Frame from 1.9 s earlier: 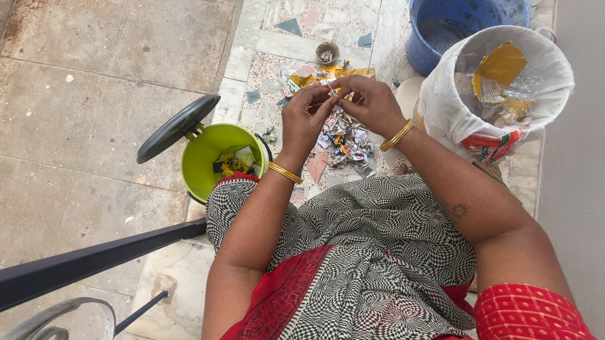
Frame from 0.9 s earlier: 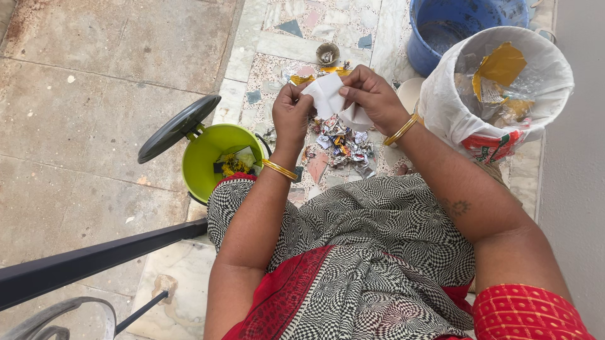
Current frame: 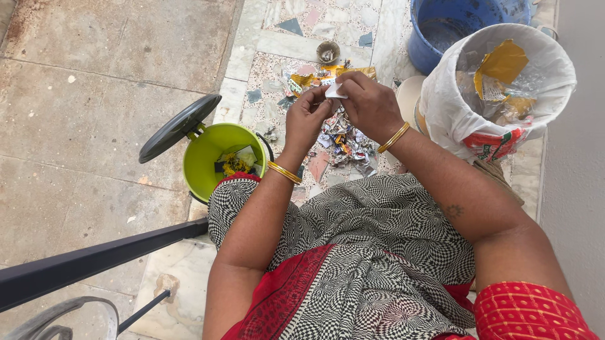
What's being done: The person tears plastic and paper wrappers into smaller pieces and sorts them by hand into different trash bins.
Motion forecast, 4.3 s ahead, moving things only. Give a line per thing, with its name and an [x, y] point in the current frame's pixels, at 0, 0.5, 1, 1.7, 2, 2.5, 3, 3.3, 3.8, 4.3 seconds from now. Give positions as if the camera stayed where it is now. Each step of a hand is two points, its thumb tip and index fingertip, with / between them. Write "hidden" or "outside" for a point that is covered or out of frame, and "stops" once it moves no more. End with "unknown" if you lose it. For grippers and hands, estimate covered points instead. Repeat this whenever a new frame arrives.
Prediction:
white and yellow wrapper piece: [335, 91] [335, 91] [347, 81] [337, 93] [328, 84] [340, 87] [331, 98] [334, 97] [332, 89] [326, 83]
left hand: [329, 101]/[330, 89] [324, 97]/[331, 90] [319, 94]/[325, 84] [334, 97]/[327, 89] [322, 97]/[317, 95] [317, 97]/[321, 88] [335, 99]/[321, 103] [330, 97]/[325, 99] [330, 98]/[325, 90] [317, 90]/[322, 88]
right hand: [340, 98]/[341, 90] [345, 86]/[349, 83] [369, 59]/[376, 62] [345, 84]/[341, 91] [360, 66]/[353, 75] [364, 80]/[364, 56] [344, 94]/[344, 85] [345, 90]/[346, 83] [350, 89]/[351, 80] [349, 94]/[346, 87]

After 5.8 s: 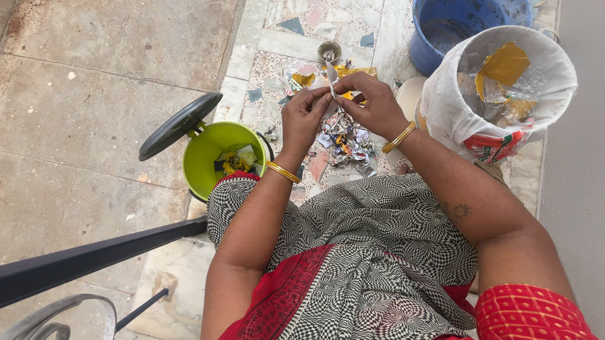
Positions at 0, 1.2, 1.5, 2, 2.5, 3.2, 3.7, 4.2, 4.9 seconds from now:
white and yellow wrapper piece: [332, 83] [332, 92] [332, 91] [329, 90] [326, 91] [326, 90] [322, 89] [321, 88] [335, 96]
left hand: [329, 98]/[328, 90] [327, 100]/[331, 95] [329, 100]/[331, 98] [328, 103]/[329, 102] [329, 103]/[328, 103] [326, 103]/[326, 103] [323, 99]/[323, 101] [320, 93]/[318, 112] [333, 98]/[340, 106]
right hand: [340, 100]/[339, 88] [341, 101]/[341, 88] [338, 103]/[339, 93] [335, 108]/[339, 98] [334, 109]/[338, 97] [332, 112]/[334, 98] [335, 104]/[337, 100] [330, 108]/[329, 93] [351, 81]/[352, 86]

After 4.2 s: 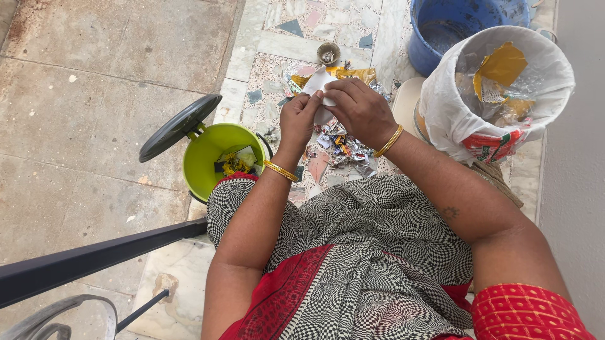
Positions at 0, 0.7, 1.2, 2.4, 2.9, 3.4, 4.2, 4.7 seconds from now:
white and yellow wrapper piece: [320, 88] [334, 96] [317, 90] [319, 84] [317, 82] [315, 86] [324, 95] [320, 88]
left hand: [319, 93]/[317, 112] [331, 98]/[339, 106] [316, 87]/[316, 93] [324, 94]/[322, 94] [327, 96]/[322, 94] [313, 88]/[310, 90] [319, 103]/[315, 105] [327, 104]/[325, 103]
right hand: [328, 108]/[327, 93] [350, 81]/[350, 86] [348, 90]/[347, 84] [324, 110]/[333, 91] [332, 104]/[338, 99] [338, 100]/[332, 89] [347, 94]/[346, 87] [337, 101]/[337, 95]

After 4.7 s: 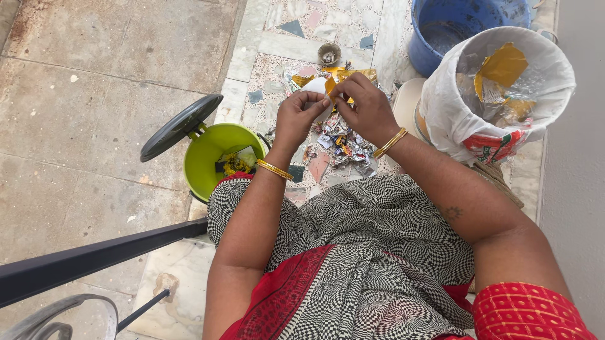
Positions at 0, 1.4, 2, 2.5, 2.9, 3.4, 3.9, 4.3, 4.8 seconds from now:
right hand: [336, 100]/[336, 94] [339, 94]/[336, 87] [345, 83]/[347, 85] [337, 97]/[333, 90] [333, 103]/[330, 92] [334, 102]/[330, 91] [334, 103]/[331, 91] [339, 93]/[335, 90] [338, 97]/[334, 88]

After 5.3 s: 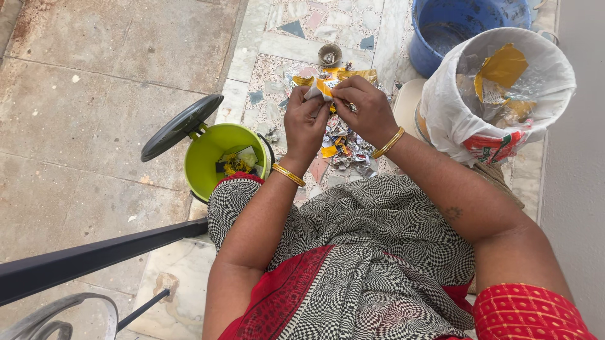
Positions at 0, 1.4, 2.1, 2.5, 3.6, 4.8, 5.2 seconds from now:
white and yellow wrapper piece: [320, 90] [236, 131] hidden hidden hidden hidden hidden
small yellow wrapper scrap: [328, 151] [328, 151] [328, 151] [322, 148] [312, 112] hidden [304, 82]
left hand: [330, 104]/[328, 97] [236, 135]/[231, 131] [309, 117]/[299, 97] [323, 94]/[314, 79] [308, 78]/[299, 59] [316, 120]/[298, 103] [316, 105]/[296, 91]
right hand: [335, 101]/[334, 93] [317, 127]/[311, 120] [315, 99]/[312, 92] [328, 152]/[322, 146] [318, 122]/[315, 120] [333, 122]/[341, 111] [350, 104]/[355, 101]

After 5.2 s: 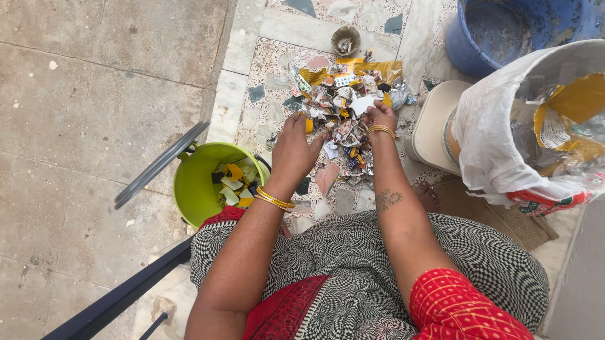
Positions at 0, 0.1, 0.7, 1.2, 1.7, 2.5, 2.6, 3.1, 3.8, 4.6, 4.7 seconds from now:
small yellow wrapper scrap: [309, 126] [309, 126] [296, 117] [304, 151] [325, 161] [292, 145] [291, 145] [282, 145] [314, 157] [317, 151] [320, 153]
square yellow wrapper piece with white back: [363, 105] [363, 106] [310, 113] [302, 139] [324, 156] [308, 172] [308, 169] [312, 168] [299, 155] [310, 161] [312, 164]
left hand: [324, 138]/[302, 115] [324, 137]/[302, 114] [315, 126]/[293, 104] [314, 134]/[306, 128] [322, 138]/[316, 138] [285, 133]/[292, 123] [283, 131]/[291, 122] [272, 121]/[279, 113] [307, 131]/[313, 129] [302, 142]/[309, 127] [306, 146]/[312, 133]
right hand: [369, 104]/[375, 99] [366, 106]/[372, 101] [333, 104]/[329, 92] [330, 126]/[338, 115] [340, 135]/[340, 134] [321, 149]/[330, 155] [324, 146]/[335, 155] [330, 142]/[335, 149] [329, 143]/[330, 144] [331, 142]/[339, 131] [330, 143]/[337, 130]

